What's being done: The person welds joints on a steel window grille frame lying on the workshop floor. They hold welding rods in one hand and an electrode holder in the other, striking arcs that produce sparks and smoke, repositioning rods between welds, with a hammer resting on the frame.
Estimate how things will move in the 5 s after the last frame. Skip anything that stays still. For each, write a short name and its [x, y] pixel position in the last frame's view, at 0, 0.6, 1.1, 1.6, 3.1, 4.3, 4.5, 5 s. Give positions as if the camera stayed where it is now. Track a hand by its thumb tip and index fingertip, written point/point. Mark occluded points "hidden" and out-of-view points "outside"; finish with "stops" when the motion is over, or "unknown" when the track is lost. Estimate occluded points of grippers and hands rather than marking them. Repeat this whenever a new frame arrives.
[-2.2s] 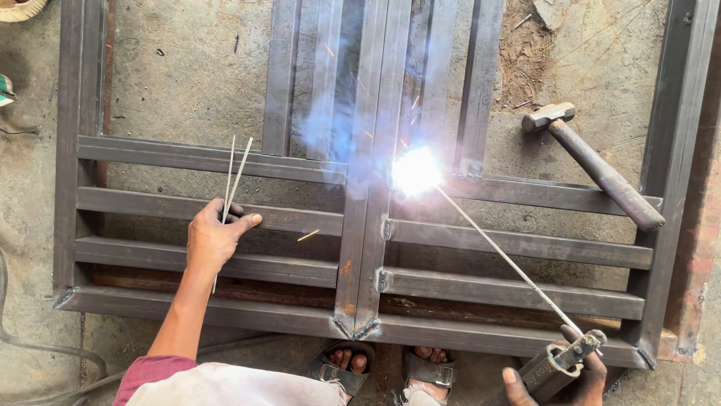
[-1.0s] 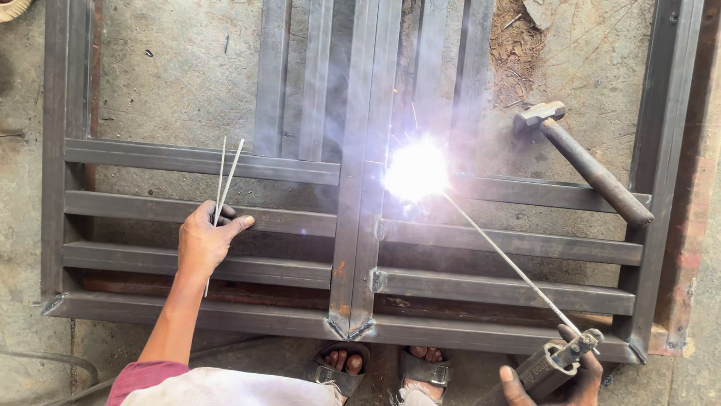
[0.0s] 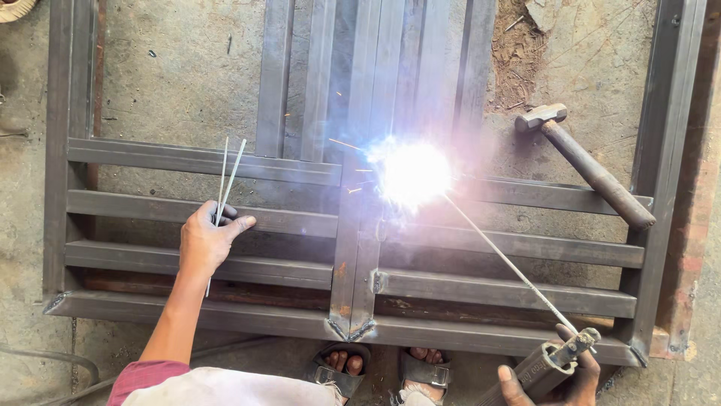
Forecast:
bunch of thin welding rods: [220, 210] [220, 210] [222, 210] [220, 209] [221, 209] [220, 210] [220, 210] [266, 190]
electrode holder with welding rod: [546, 368] [543, 366] [542, 364] [547, 369] [540, 363] [543, 366] [545, 368] [572, 358]
left hand: [253, 221]/[230, 220] [253, 219]/[233, 221] [254, 220]/[232, 220] [254, 219]/[233, 221] [254, 220]/[234, 222] [253, 220]/[232, 221] [253, 219]/[232, 221] [271, 202]/[262, 187]
right hand: [507, 366]/[572, 341] [502, 367]/[562, 331] [501, 365]/[561, 330] [506, 368]/[567, 334] [500, 364]/[560, 329] [501, 366]/[565, 332] [503, 366]/[565, 334] [505, 344]/[578, 335]

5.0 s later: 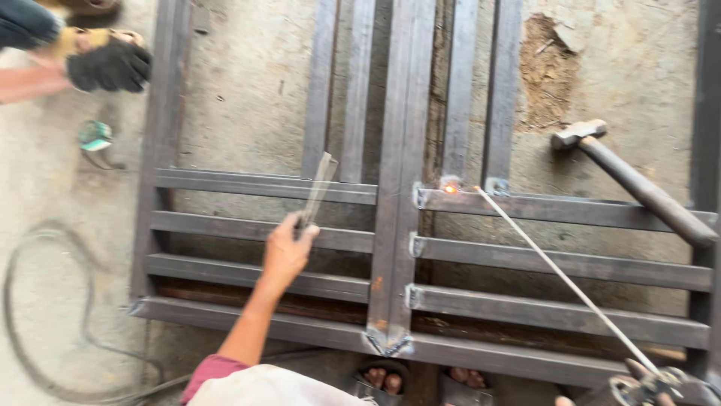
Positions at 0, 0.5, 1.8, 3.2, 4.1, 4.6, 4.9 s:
bunch of thin welding rods: [310, 212] [306, 219] [344, 203] [341, 196] [340, 197] [326, 197] [325, 198]
electrode holder with welding rod: [636, 394] [638, 384] [598, 399] [569, 395] [582, 400] [576, 398] [571, 398]
left hand: [314, 223]/[307, 210] [305, 218]/[297, 214] [362, 199]/[368, 196] [362, 192]/[367, 198] [361, 193]/[363, 201] [345, 192]/[353, 197] [345, 192]/[354, 196]
right hand: [556, 374]/[643, 367] [562, 370]/[653, 373] [549, 390]/[625, 372] [529, 393]/[597, 365] [537, 391]/[608, 370] [532, 392]/[597, 373] [528, 392]/[596, 370]

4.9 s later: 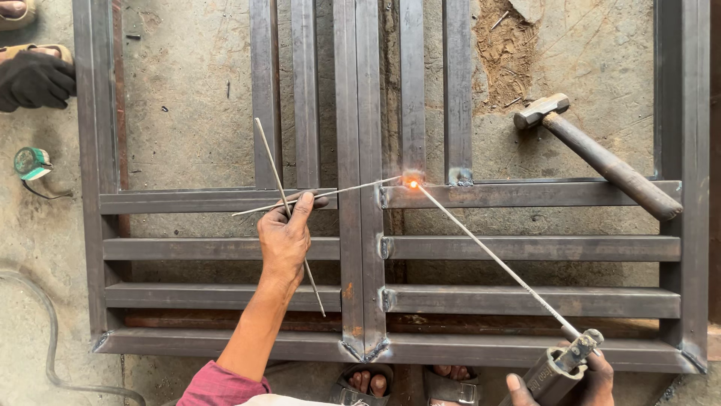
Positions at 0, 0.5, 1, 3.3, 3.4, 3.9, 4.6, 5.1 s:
bunch of thin welding rods: [288, 204] [287, 205] [267, 207] [418, 181] [408, 198] [475, 201] [547, 149] [509, 170]
electrode holder with welding rod: [555, 374] [549, 372] [561, 373] hidden hidden outside outside [697, 401]
left hand: [308, 195]/[319, 197] [306, 197]/[312, 197] [284, 197]/[293, 201] [443, 190]/[425, 178] [434, 206]/[417, 194] [485, 218]/[450, 220] [567, 167]/[560, 158] [525, 178]/[521, 171]

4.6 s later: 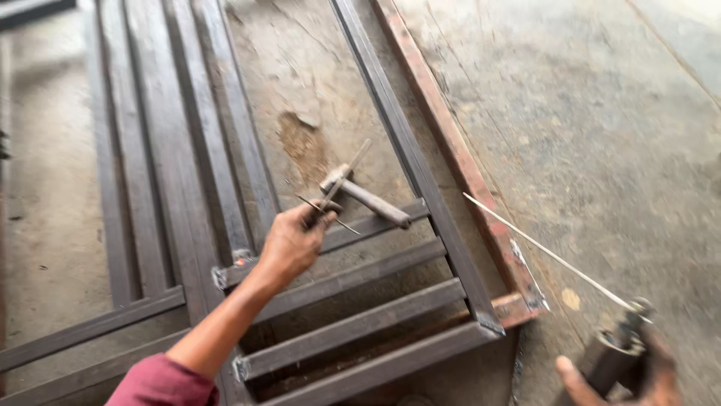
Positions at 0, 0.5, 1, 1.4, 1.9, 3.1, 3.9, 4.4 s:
bunch of thin welding rods: [320, 206] [310, 228] [318, 234] [312, 233] stops
electrode holder with welding rod: [608, 363] [531, 364] [518, 367] [527, 375] [523, 370] [528, 376] stops
left hand: [336, 214]/[336, 209] [321, 230]/[324, 226] [328, 232]/[329, 227] [324, 232]/[323, 229] [324, 234]/[324, 230] [322, 230]/[322, 229] stops
right hand: [562, 361]/[638, 321] [498, 373]/[554, 339] [486, 368]/[543, 336] [497, 380]/[559, 347] [491, 373]/[551, 340] [498, 378]/[558, 347] stops

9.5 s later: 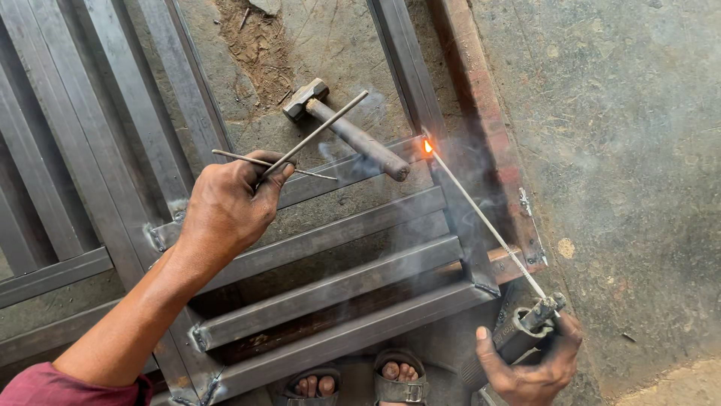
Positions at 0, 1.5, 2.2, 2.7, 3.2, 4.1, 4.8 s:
bunch of thin welding rods: [273, 168] [274, 168] [275, 168] [276, 167] [281, 156] [288, 143] [286, 148]
electrode holder with welding rod: [518, 335] [518, 338] [509, 332] [509, 333] [519, 334] [505, 356] [503, 358]
left hand: [285, 172]/[287, 170] [281, 176]/[288, 170] [287, 171]/[290, 167] [287, 171]/[286, 168] [292, 159]/[293, 157] [302, 148]/[297, 151] [302, 150]/[297, 157]
right hand: [485, 331]/[550, 312] [485, 329]/[548, 310] [479, 330]/[542, 306] [480, 329]/[540, 308] [488, 328]/[550, 307] [477, 348]/[542, 333] [477, 350]/[544, 330]

